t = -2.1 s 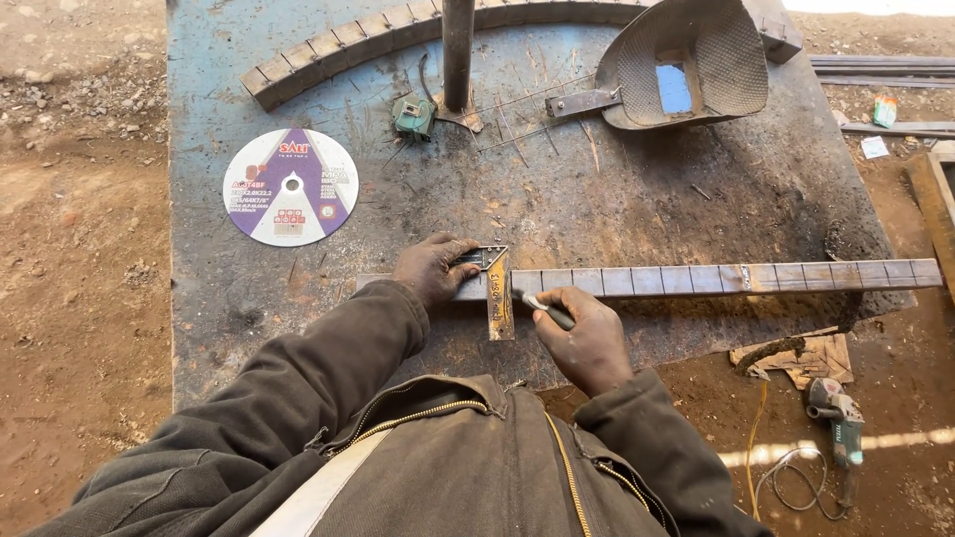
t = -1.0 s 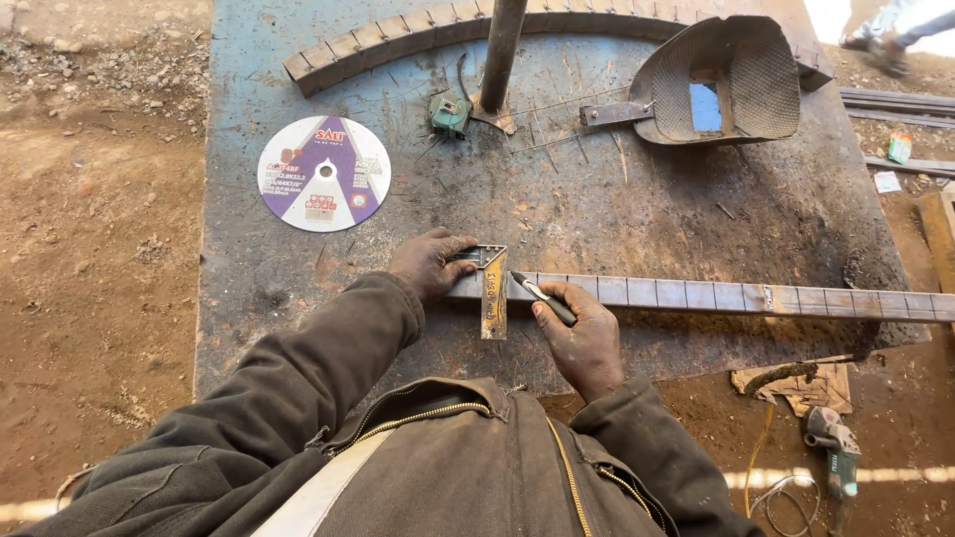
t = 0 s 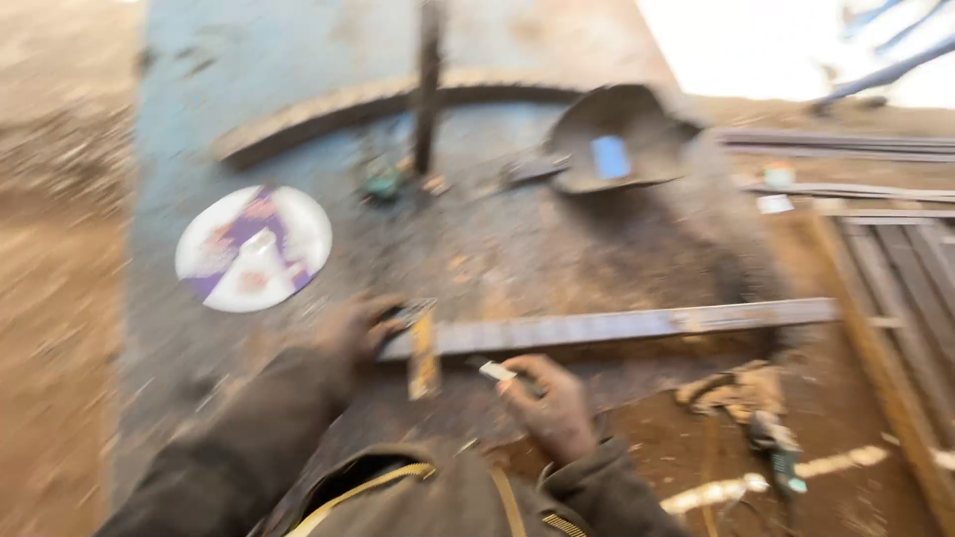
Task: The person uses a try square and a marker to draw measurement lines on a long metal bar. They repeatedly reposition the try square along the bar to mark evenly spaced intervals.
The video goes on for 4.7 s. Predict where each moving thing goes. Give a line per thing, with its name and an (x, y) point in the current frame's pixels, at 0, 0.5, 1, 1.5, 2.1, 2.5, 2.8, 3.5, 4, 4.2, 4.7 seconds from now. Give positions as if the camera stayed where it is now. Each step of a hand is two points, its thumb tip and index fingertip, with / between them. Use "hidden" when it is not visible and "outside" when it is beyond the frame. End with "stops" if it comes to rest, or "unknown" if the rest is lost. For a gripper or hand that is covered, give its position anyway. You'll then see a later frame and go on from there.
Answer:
yellow metal try square: (422, 345) (416, 340) (422, 342) (407, 345) (400, 336) (407, 337) (407, 337) (377, 339) stops
black and white marker: (510, 377) (531, 387) (579, 411) (559, 411) (465, 386) (458, 368) (440, 344) (446, 371) (431, 357) (421, 346) (410, 371)
left hand: (402, 322)/(405, 299) (393, 323)/(398, 298) (404, 325)/(406, 306) (387, 331)/(386, 304) (377, 327)/(384, 301) (385, 326)/(389, 302) (386, 324)/(390, 302) (351, 322)/(362, 304) stops
right hand: (504, 385)/(503, 367) (525, 395)/(522, 383) (575, 421)/(573, 406) (557, 420)/(557, 403) (459, 392)/(466, 378) (449, 374)/(457, 362) (433, 354)/(438, 342) (442, 382)/(444, 364) (427, 365)/(430, 351) (416, 353)/(419, 338) (403, 378)/(402, 365)

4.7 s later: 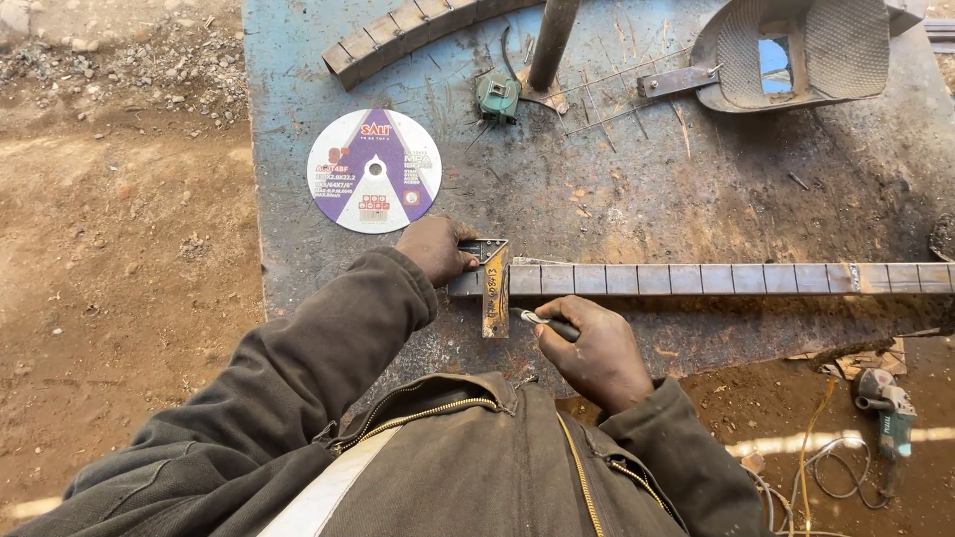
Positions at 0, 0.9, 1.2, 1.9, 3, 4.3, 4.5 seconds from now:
black and white marker: (546, 322) (573, 319) (576, 325) (540, 323) (472, 291) (460, 292) (464, 288)
right hand: (540, 330)/(537, 316) (569, 329)/(573, 313) (570, 333)/(576, 317) (537, 331)/(541, 315) (473, 319)/(470, 301) (447, 318)/(453, 301) (449, 312)/(457, 296)

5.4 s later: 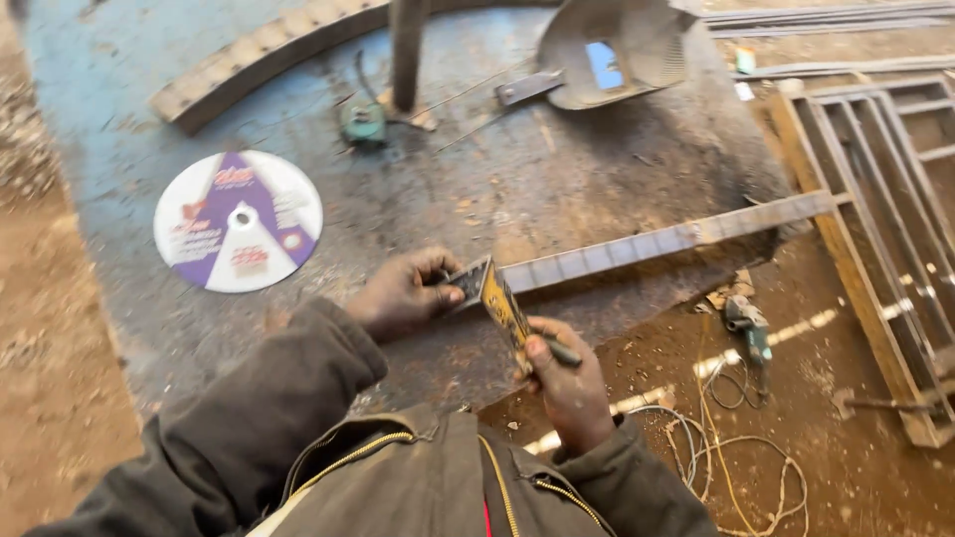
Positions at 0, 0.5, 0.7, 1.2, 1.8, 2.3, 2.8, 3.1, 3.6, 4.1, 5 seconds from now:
yellow metal try square: (498, 303) (697, 396) (770, 409) (808, 395) (851, 373) (874, 309) (884, 251) (846, 199) (843, 199) (820, 205) (822, 206)
black and white marker: (555, 348) (732, 455) (798, 471) (831, 450) (869, 425) (899, 355) (901, 282) (892, 274) (935, 265) outside (909, 199)
straight square metal bar: (627, 251) (618, 251) (585, 266) (599, 283) (619, 274) (619, 253) (601, 265) stops
left hand: (462, 296)/(464, 287) (508, 311)/(483, 303) (502, 326)/(487, 282) (524, 347)/(512, 290) (616, 306)/(614, 273) (644, 287)/(628, 232) (897, 264)/(859, 226) (853, 197)/(811, 174) (846, 192)/(820, 172) (815, 196)/(808, 175) (815, 197)/(812, 176)
right hand: (530, 344)/(522, 328) (722, 438)/(712, 424) (792, 450)/(775, 437) (826, 432)/(812, 421) (869, 412)/(859, 403) (897, 341)/(876, 336) (892, 277)/(882, 271) (897, 276)/(880, 263) (952, 261)/(919, 254) outside/(947, 194) (911, 206)/(906, 195)

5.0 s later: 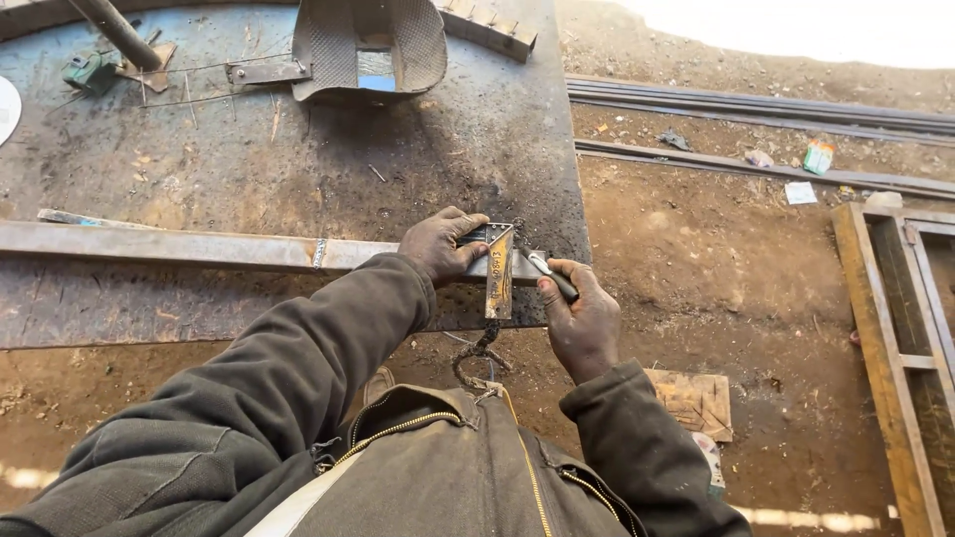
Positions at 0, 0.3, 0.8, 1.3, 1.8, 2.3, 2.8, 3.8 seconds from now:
yellow metal try square: (498, 264) (498, 264) (497, 264) (465, 263) (463, 263) (464, 262) (463, 262) (428, 262)
black and white marker: (548, 272) (537, 276) (540, 303) (556, 306) (549, 301) (529, 295) (493, 281) (491, 328)
left hand: (484, 248)/(487, 220) (483, 248)/(486, 220) (482, 248)/(487, 219) (451, 246)/(456, 218) (446, 247)/(451, 219) (450, 245)/(452, 216) (448, 246)/(451, 217) (410, 247)/(415, 219)
right hand: (544, 280)/(551, 265) (529, 282)/(534, 264) (536, 303)/(541, 297) (556, 311)/(560, 298) (548, 305)/(555, 293) (527, 300)/(532, 289) (487, 292)/(491, 278) (489, 336)/(501, 323)

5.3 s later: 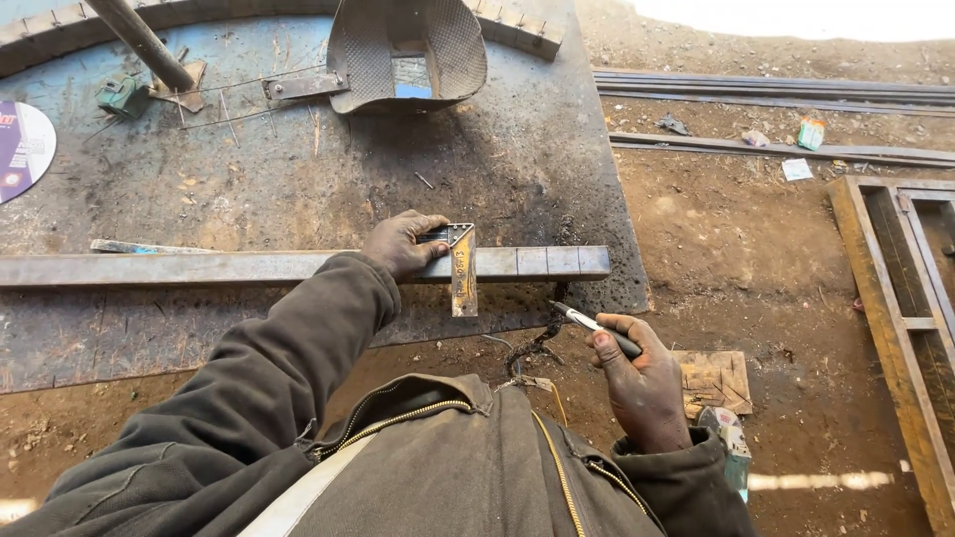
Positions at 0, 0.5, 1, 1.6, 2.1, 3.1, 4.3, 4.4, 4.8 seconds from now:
yellow metal try square: (463, 263) (466, 266) (469, 264) (470, 265) (468, 265) (426, 272) (439, 262) stops
black and white marker: (595, 328) (583, 336) (552, 324) (515, 275) (558, 317) (549, 433) (490, 270) (483, 268) (489, 301)
left hand: (448, 248)/(448, 222) (454, 249)/(453, 221) (454, 249)/(454, 221) (454, 248)/(456, 221) (452, 254)/(453, 225) (410, 256)/(412, 228) (423, 249)/(423, 220) stops
right hand: (600, 335)/(598, 319) (586, 347)/(590, 326) (553, 329)/(558, 314) (510, 284)/(514, 269) (558, 326)/(556, 312) (548, 456)/(555, 428) (490, 278)/(490, 268) (481, 272)/(485, 260) (488, 303)/(487, 294)

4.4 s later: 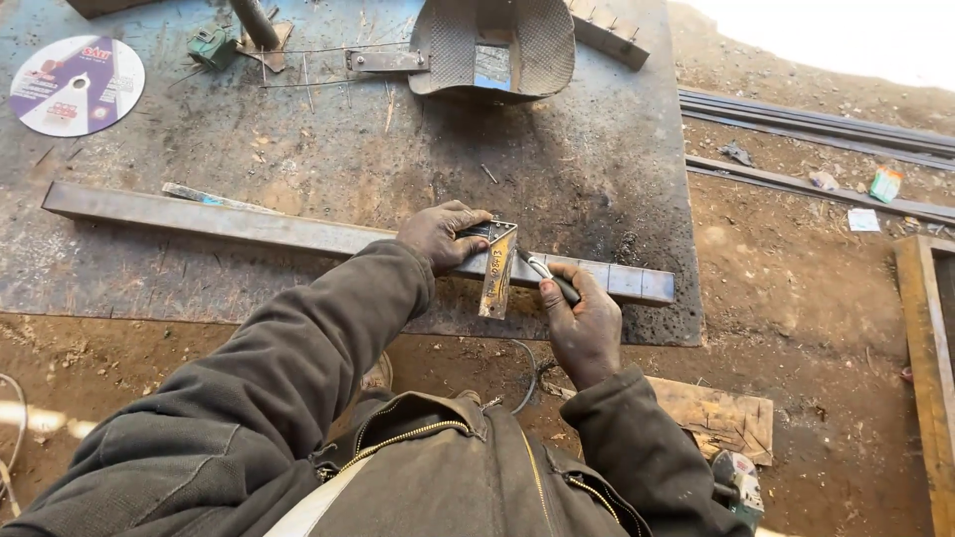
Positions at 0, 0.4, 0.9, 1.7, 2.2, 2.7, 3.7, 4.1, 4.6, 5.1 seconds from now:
yellow metal try square: (498, 263) (496, 261) (464, 255) (466, 256) (463, 255) (418, 252) (435, 253) stops
black and white marker: (549, 276) (551, 311) (575, 355) (509, 280) (492, 313) (574, 389) (524, 346) (460, 265) (463, 259) (486, 327)
left hand: (486, 246)/(489, 217) (484, 245)/(488, 216) (452, 235)/(454, 209) (451, 237)/(455, 207) (448, 241)/(452, 210) (400, 232)/(388, 212) (421, 234)/(425, 207) (424, 236)/(427, 206) (421, 233)/(425, 205) (412, 235)/(422, 206)
right hand: (547, 280)/(551, 268) (551, 314)/(549, 303) (581, 363)/(580, 345) (510, 289)/(512, 275) (485, 319)/(488, 306) (576, 401)/(576, 378) (525, 365)/(524, 346) (458, 273)/(461, 255) (462, 264)/(466, 253) (485, 338)/(486, 324)

